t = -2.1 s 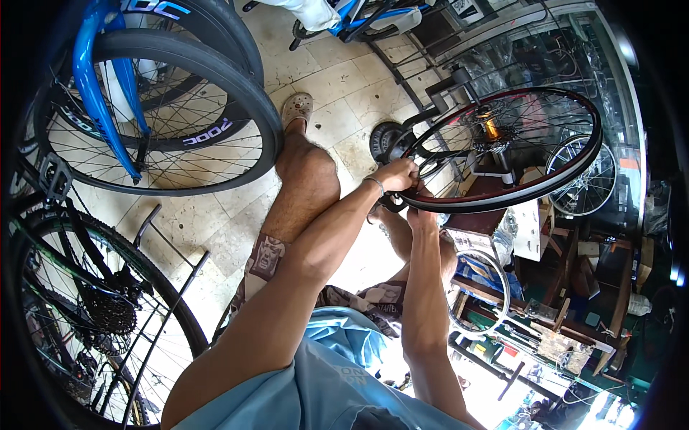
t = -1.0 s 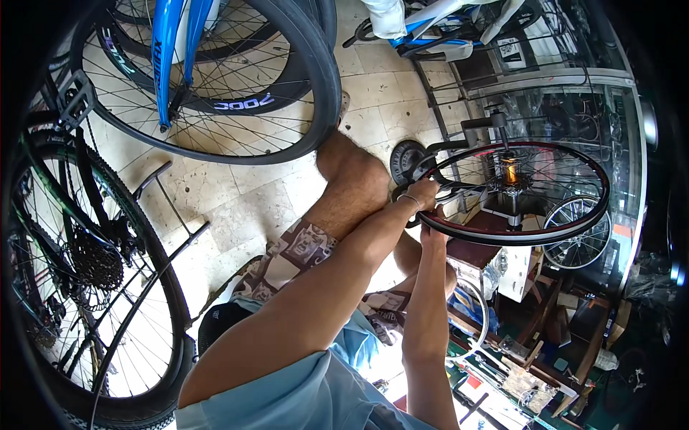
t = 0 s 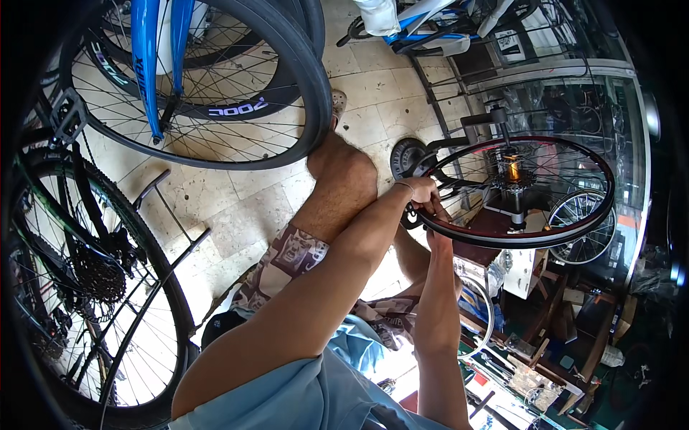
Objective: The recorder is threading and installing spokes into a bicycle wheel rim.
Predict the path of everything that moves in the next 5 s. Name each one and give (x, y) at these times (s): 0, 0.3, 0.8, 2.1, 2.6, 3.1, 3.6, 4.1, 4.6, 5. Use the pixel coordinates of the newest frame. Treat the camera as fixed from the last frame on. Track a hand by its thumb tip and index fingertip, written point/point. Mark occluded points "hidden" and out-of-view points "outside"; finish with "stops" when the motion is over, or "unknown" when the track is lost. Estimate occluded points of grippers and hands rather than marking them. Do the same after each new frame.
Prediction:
small round metal spoke wrench: (434, 203) (431, 203) (437, 195) (411, 153) (411, 154) (411, 157) (415, 164) (424, 195) stops
left hand: (426, 210)/(432, 207) (424, 209)/(428, 209) (430, 194)/(433, 190) (408, 163)/(403, 151) (407, 163)/(404, 152) (407, 164)/(406, 157) (412, 174)/(411, 168) (420, 195)/(421, 194) (419, 201)/(416, 199) (417, 199)/(416, 197)
right hand: (432, 203)/(425, 196) (435, 205)/(429, 206) (440, 203)/(432, 206) (491, 220)/(476, 209) (464, 203)/(442, 197) (452, 200)/(435, 198) (457, 211)/(449, 208) (427, 209)/(425, 203) stops

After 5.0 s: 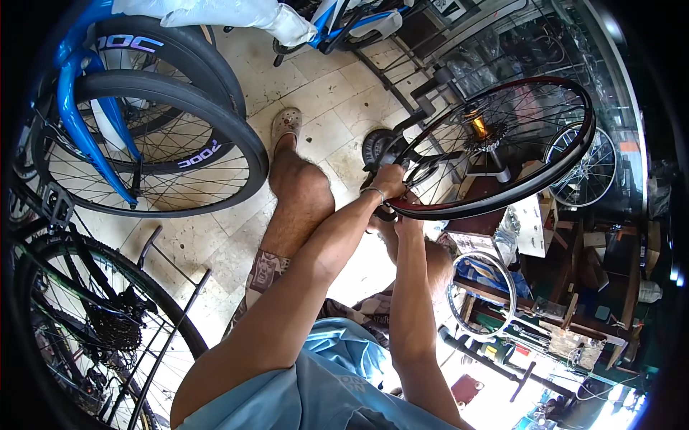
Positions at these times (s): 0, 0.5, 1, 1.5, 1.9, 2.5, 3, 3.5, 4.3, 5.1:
small round metal spoke wrench: (404, 186) (404, 186) (411, 187) (415, 179) (418, 171) (423, 160) (384, 146) (383, 145) (386, 148) (403, 184)
left hand: (398, 188)/(397, 187) (392, 192)/(397, 193) (399, 190)/(405, 189) (408, 188)/(404, 185) (401, 185)/(399, 184) (412, 166)/(413, 162) (391, 153)/(388, 153) (391, 155)/(384, 156) (392, 159)/(385, 160) (395, 188)/(398, 183)
right hand: (409, 192)/(402, 190) (414, 189)/(403, 189) (412, 187)/(405, 183) (425, 187)/(411, 188) (419, 185)/(406, 187) (422, 186)/(408, 189) (445, 193)/(426, 191) (490, 193)/(468, 182) (479, 183)/(467, 174) (417, 191)/(411, 190)

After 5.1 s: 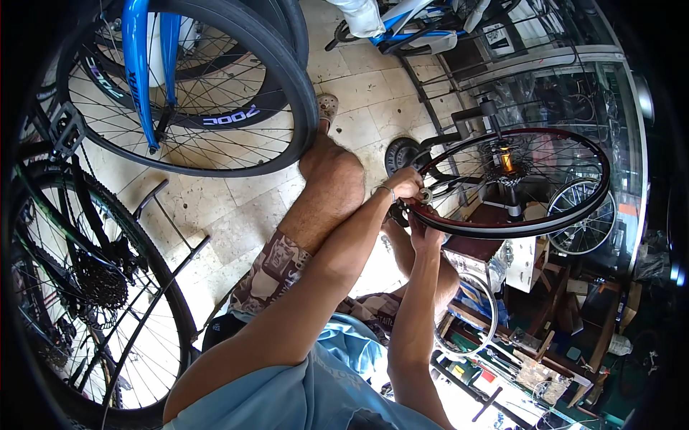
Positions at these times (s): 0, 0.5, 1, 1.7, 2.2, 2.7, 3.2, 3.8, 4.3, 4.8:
left hand: (418, 198)/(421, 194) (418, 196)/(426, 197) (419, 203)/(426, 199) (419, 205)/(421, 202) (423, 202)/(420, 199) (421, 201)/(422, 195) (425, 207)/(425, 196) (423, 200)/(426, 196) (409, 159)/(409, 157) (411, 164)/(410, 161)
right hand: (438, 206)/(433, 203) (434, 207)/(426, 207) (436, 202)/(425, 199) (430, 202)/(425, 201) (427, 201)/(423, 198) (431, 201)/(427, 196) (428, 205)/(425, 201) (431, 204)/(426, 202) (481, 217)/(470, 214) (485, 215)/(479, 217)

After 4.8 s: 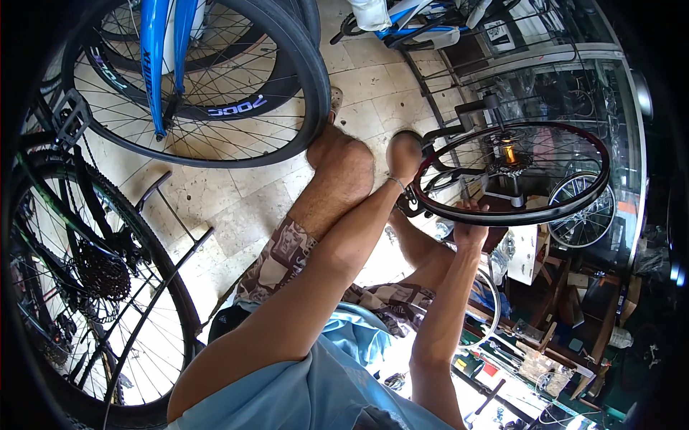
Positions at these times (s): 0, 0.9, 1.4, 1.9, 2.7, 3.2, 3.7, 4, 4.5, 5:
right hand: (489, 205)/(483, 207) (498, 204)/(472, 196) (500, 203)/(472, 196) (546, 218)/(535, 202) (516, 212)/(499, 201) (494, 204)/(472, 197) (517, 206)/(490, 193) (544, 226)/(530, 206) (516, 205)/(499, 191) (523, 209)/(510, 195)

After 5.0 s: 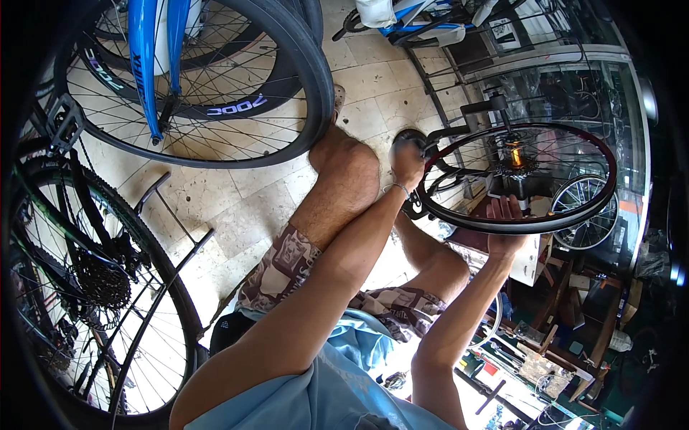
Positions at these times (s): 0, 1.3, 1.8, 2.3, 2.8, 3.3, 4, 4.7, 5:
black and red bicycle wheel with orange hub: (518, 170) (523, 172) (537, 180) (538, 178) (540, 178) (543, 179) (537, 179) (537, 179) (530, 172)
small round metal spoke wrench: hidden (435, 185) (432, 190) (426, 189) (425, 186) (423, 183) (425, 187) (421, 158) (419, 147)
left hand: (421, 162)/(416, 159) (431, 187)/(430, 182) (430, 192)/(435, 189) (429, 194)/(428, 194) (425, 187)/(420, 187) (424, 193)/(427, 192) (426, 194)/(429, 193) (426, 190)/(425, 187) (414, 155)/(417, 148)
right hand: (530, 213)/(517, 198) (440, 199)/(431, 194) (435, 198)/(426, 197) (427, 192)/(420, 189) (427, 192)/(423, 189) (430, 191)/(424, 188) (427, 189)/(427, 187) (427, 196)/(424, 192) (427, 197)/(424, 196)

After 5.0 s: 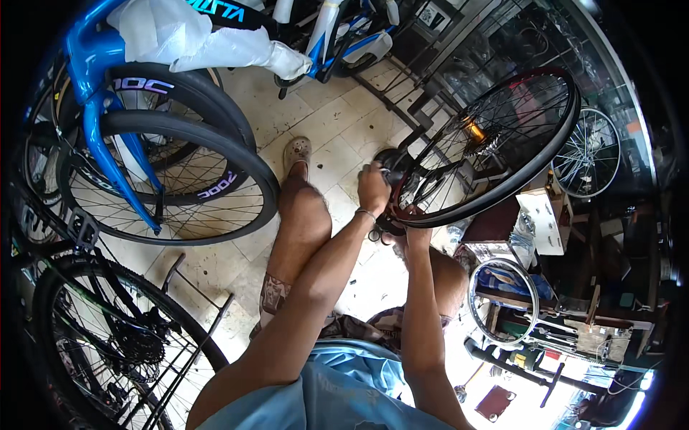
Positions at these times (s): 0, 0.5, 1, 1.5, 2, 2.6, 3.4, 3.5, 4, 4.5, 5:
black and red bicycle wheel with orange hub: (483, 143) (497, 140) (497, 140) (497, 140) (497, 140) (497, 140) (486, 148) (482, 145) (473, 146) stops
left hand: (380, 178)/(380, 170) (362, 222)/(361, 229) (352, 223)/(353, 224) (349, 223)/(350, 221) (359, 216)/(358, 219) (370, 220)/(365, 225) (384, 183)/(385, 176) (385, 177)/(384, 169) (389, 179)/(380, 169) (388, 180)/(381, 171) (389, 184)/(382, 174)
right hand: (408, 212)/(406, 212) (431, 217)/(421, 218) (474, 204)/(463, 194) (427, 190)/(414, 194) (430, 197)/(420, 196) (485, 219)/(469, 214) (435, 203)/(421, 206) (437, 199)/(418, 200) (533, 204)/(513, 195) (464, 211)/(450, 209) (555, 212)/(536, 192)

